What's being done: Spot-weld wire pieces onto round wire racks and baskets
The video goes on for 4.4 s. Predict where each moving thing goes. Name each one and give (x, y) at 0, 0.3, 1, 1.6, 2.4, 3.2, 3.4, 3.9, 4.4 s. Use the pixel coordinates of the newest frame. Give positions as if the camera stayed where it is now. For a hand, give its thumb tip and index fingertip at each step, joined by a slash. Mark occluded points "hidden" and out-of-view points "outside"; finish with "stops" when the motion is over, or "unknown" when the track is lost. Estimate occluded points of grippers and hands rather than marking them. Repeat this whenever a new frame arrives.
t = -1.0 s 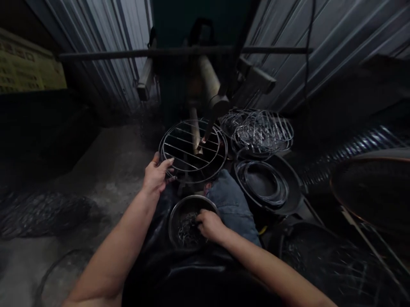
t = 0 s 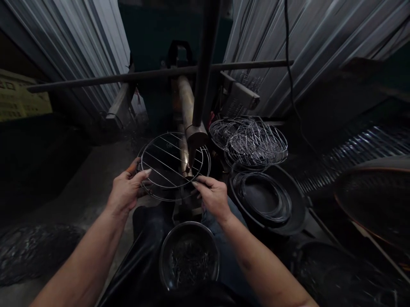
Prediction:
round wire rack: (174, 165) (174, 162) (174, 159) (176, 160) (177, 160) (177, 163) (175, 162) (177, 160) (179, 156)
left hand: (152, 170)/(142, 158) (152, 166)/(143, 155) (151, 162)/(145, 152) (153, 161)/(147, 151) (153, 160)/(149, 159) (154, 165)/(147, 158) (154, 165)/(146, 158) (155, 163)/(148, 155) (157, 158)/(152, 151)
right hand: (194, 181)/(192, 180) (193, 178)/(193, 177) (191, 173)/(189, 173) (194, 178)/(191, 175) (190, 262)/(188, 257) (193, 179)/(188, 178) (192, 179)/(189, 175) (191, 178)/(189, 175) (191, 171)/(188, 169)

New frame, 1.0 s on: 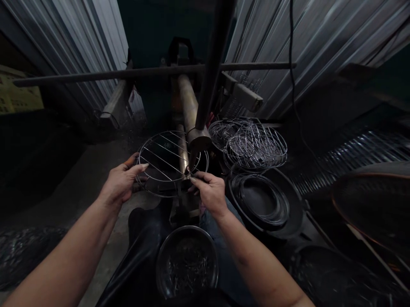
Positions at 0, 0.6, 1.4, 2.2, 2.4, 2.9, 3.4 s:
left hand: (149, 164)/(143, 154) (151, 163)/(144, 153) (150, 163)/(146, 161) (152, 168)/(145, 160) (152, 168)/(143, 160) (153, 166)/(145, 157) (155, 160)/(150, 153)
right hand: (191, 178)/(189, 177) (194, 182)/(191, 179) (188, 269)/(185, 264) (193, 184)/(188, 183) (193, 184)/(189, 179) (191, 182)/(189, 179) (191, 174)/(188, 172)

